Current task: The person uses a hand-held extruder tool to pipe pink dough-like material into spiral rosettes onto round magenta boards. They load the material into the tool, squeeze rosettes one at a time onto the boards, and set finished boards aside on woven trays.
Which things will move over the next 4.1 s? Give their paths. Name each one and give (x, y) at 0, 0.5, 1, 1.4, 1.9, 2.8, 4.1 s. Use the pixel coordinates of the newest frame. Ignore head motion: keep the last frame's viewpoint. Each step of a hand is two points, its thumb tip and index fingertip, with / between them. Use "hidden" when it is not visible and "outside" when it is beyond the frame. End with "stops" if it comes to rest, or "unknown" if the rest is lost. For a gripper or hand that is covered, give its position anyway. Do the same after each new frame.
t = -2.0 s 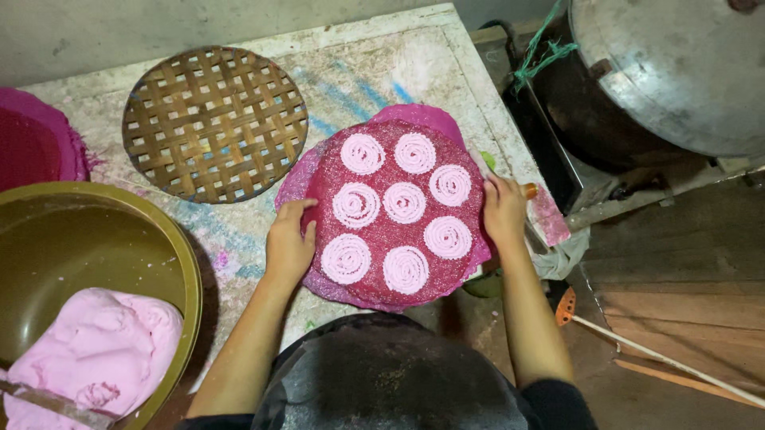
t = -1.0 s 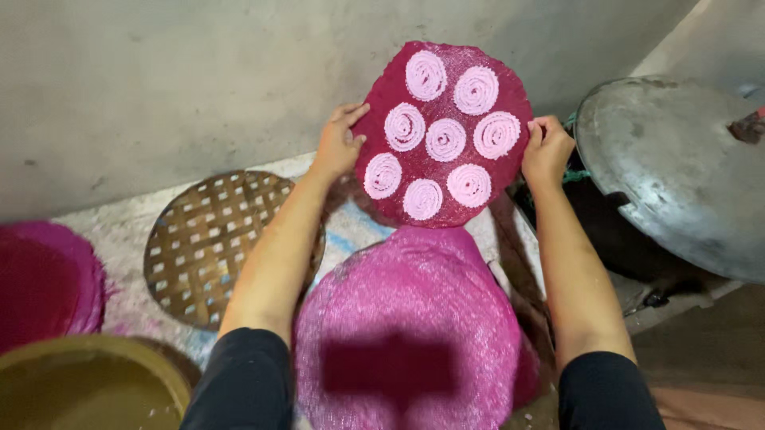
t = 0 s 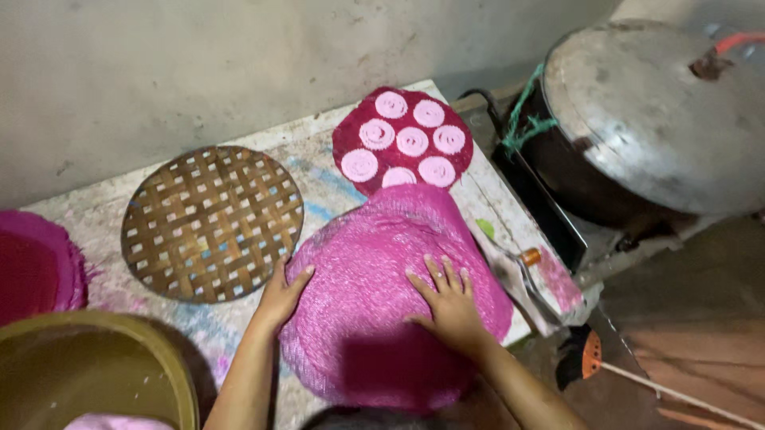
wooden hand extruder with copper nozzle: (516, 270) (516, 270) (516, 270) (516, 270) (516, 270) (516, 270) outside
round magenta mesh sheet: (382, 305) (392, 317) (370, 335) (370, 340) (402, 356) hidden hidden
round magenta mesh sheet: (436, 209) (436, 209) (441, 236) (497, 251) (362, 281) (392, 297) (355, 313)
round woven bamboo tray: hidden hidden hidden (368, 230) (480, 302) (404, 389) hidden
left hand: (317, 262)/(290, 243) (305, 315)/(276, 291) (298, 351)/(254, 325) (292, 331)/(286, 326) (271, 333)/(295, 313) (332, 332)/(309, 278) outside
right hand: (402, 319)/(408, 271) (511, 288)/(533, 259) (477, 270)/(501, 287) (546, 228)/(551, 220) (359, 372)/(342, 356) (482, 295)/(455, 280) outside

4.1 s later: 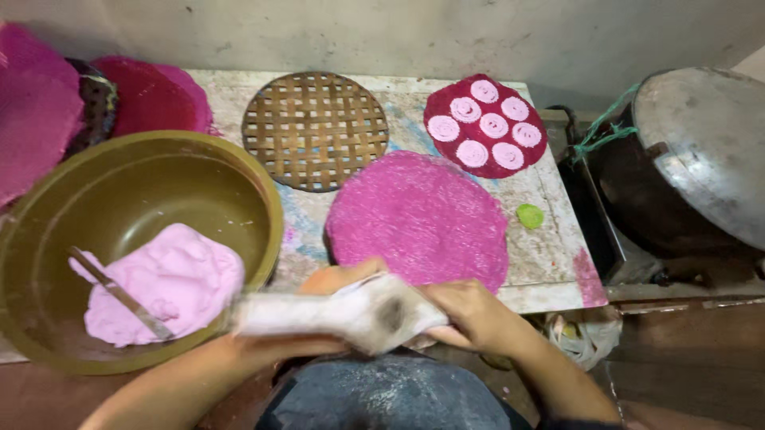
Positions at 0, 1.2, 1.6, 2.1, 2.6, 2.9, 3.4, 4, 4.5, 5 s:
wooden hand extruder with copper nozzle: (377, 313) (158, 266) (94, 254) (27, 271) (48, 271) (55, 266) (138, 268) (124, 255) (120, 247) (103, 252)
long narrow dough spatula: (119, 294) (119, 294) (119, 294) (119, 294) (144, 262) (162, 309) (135, 252) (49, 275) (55, 255) (77, 262)
left hand: (377, 319)/(383, 275) (147, 293)/(135, 260) (101, 258)/(66, 236) (39, 258)/outside (58, 261)/outside (56, 256)/outside (109, 274)/(73, 225) (114, 270)/(75, 222) (112, 270)/(95, 222) (96, 265)/(66, 208)
right hand: (428, 331)/(423, 299) (131, 301)/(98, 231) (98, 263)/(89, 240) (139, 285)/(135, 276) (186, 259)/(174, 251) (196, 322)/(176, 300) (169, 248)/(176, 243) (106, 275)/(100, 261) (133, 251)/(120, 238) (140, 259)/(135, 247)

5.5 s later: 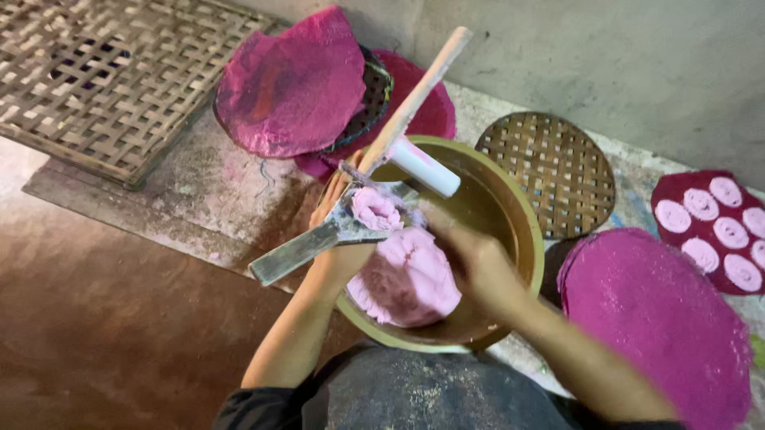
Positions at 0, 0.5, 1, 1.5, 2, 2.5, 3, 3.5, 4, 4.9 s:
wooden hand extruder with copper nozzle: (368, 205) (367, 186) (461, 240) (579, 353) (694, 326) outside (727, 360) (686, 343) (715, 340) (698, 346)
long narrow dough spatula: (377, 188) (406, 224) (397, 245) (389, 264) stops
left hand: (382, 208)/(371, 175) (383, 194)/(336, 142) (429, 284)/(443, 268) (584, 365)/(580, 338) (668, 331)/(675, 298) (685, 373)/(706, 335) (643, 279)/(666, 273) (595, 260)/(607, 264) (615, 253)/(632, 261) (598, 255)/(616, 263)
right hand: (434, 250)/(424, 208) (433, 257)/(423, 231) (545, 226)/(530, 158) (663, 401)/(668, 370) outside outside/(751, 427) outside/(709, 417) (732, 379)/(703, 421) outside/(737, 424) (749, 389)/outside

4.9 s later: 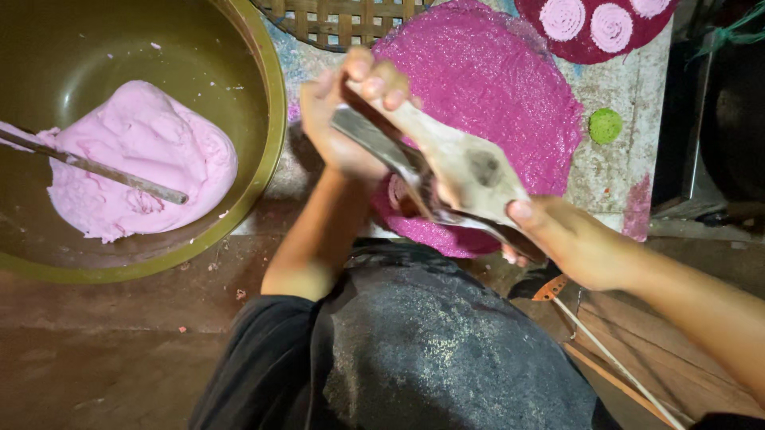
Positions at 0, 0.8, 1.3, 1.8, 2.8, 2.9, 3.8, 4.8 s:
wooden hand extruder with copper nozzle: (466, 170) (503, 155) (498, 141) (469, 122) (520, 152) (531, 161) (450, 99) (438, 74)
left hand: (327, 75)/(354, 81) (372, 52)/(406, 65) (331, 23)/outside outside/(394, 12) (378, 193)/(378, 186) (380, 197)/(380, 187) outside/(353, 16) outside
right hand: (521, 203)/(514, 253) (548, 188)/(541, 234) (549, 174)/(526, 197) (521, 156)/(491, 172) (563, 211)/(501, 192) (571, 218)/(513, 195) (497, 130)/(497, 172) (488, 107)/(484, 145)

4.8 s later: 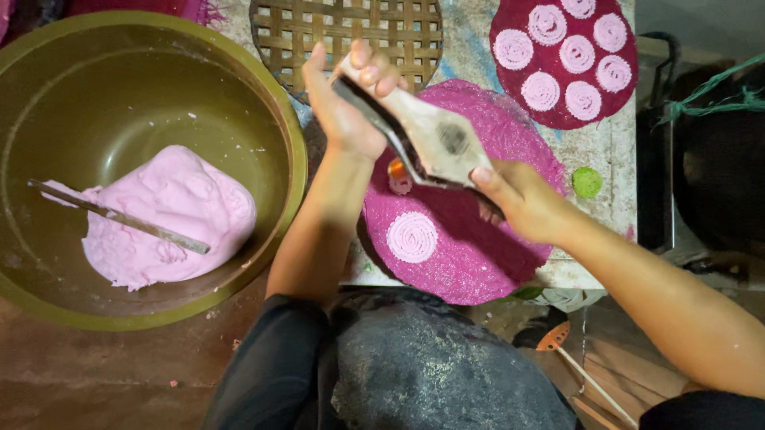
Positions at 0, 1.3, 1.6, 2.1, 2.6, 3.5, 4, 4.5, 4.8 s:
wooden hand extruder with copper nozzle: (439, 143) (438, 160) (454, 123) (463, 156) (491, 186) (516, 199) (559, 213) (551, 181) (424, 303)
left hand: (317, 45)/(356, 70) (328, 78)/(357, 98) (351, 34)/(378, 57) (370, 75)/(390, 95) (415, 158)/(431, 140) (412, 155)/(416, 156) (415, 160)/(429, 153) (439, 191)/(464, 134) (421, 302)/(444, 256)
right hand: (482, 170)/(480, 201) (482, 182)/(487, 220) (490, 149)/(493, 167) (501, 181)/(493, 199) (533, 215)/(516, 232) (543, 247)/(505, 245) (579, 264)/(533, 254) (562, 247)/(539, 224) (505, 304)/(506, 227)

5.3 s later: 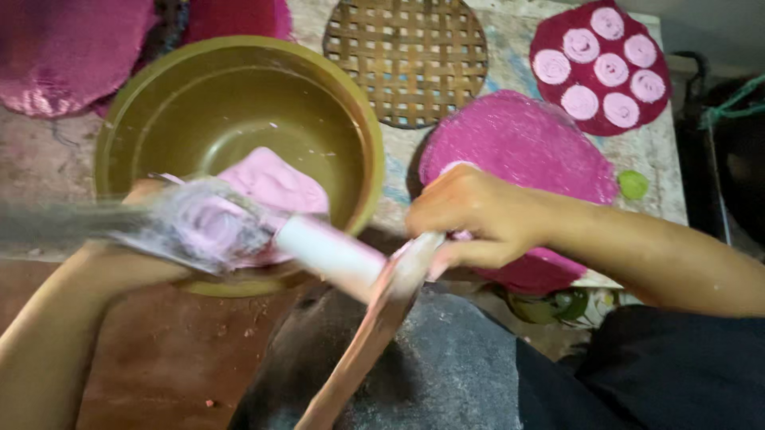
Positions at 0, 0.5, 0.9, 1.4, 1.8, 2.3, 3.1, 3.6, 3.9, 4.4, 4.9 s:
wooden hand extruder with copper nozzle: (257, 233) (268, 183) (194, 166) (123, 190) (144, 194) (152, 185) (176, 173) (151, 154) (215, 164) (194, 167) (128, 159)
long narrow dough spatula: (165, 178) (165, 178) (165, 178) (165, 178) (170, 177) (227, 243) (28, 175) (72, 132) (34, 172) (47, 155) outside
left hand: (218, 257)/(227, 232) (273, 220)/(280, 198) (227, 173)/(198, 146) (152, 179)/(118, 163) (159, 183)/(119, 167) (167, 182)/(132, 162) (194, 180)/(168, 150) (184, 164)/(166, 143) (230, 172)/(227, 156) (220, 181)/(201, 145) (153, 152)/(123, 127)
right hand: (437, 277)/(439, 245) (313, 169)/(287, 115) (250, 160)/(243, 145) (247, 207)/(251, 193) (276, 176)/(265, 163) (333, 239)/(296, 225) (293, 176)/(274, 161) (317, 144)/(297, 122) (261, 172)/(255, 156) (310, 153)/(288, 141) (215, 170)/(178, 131)

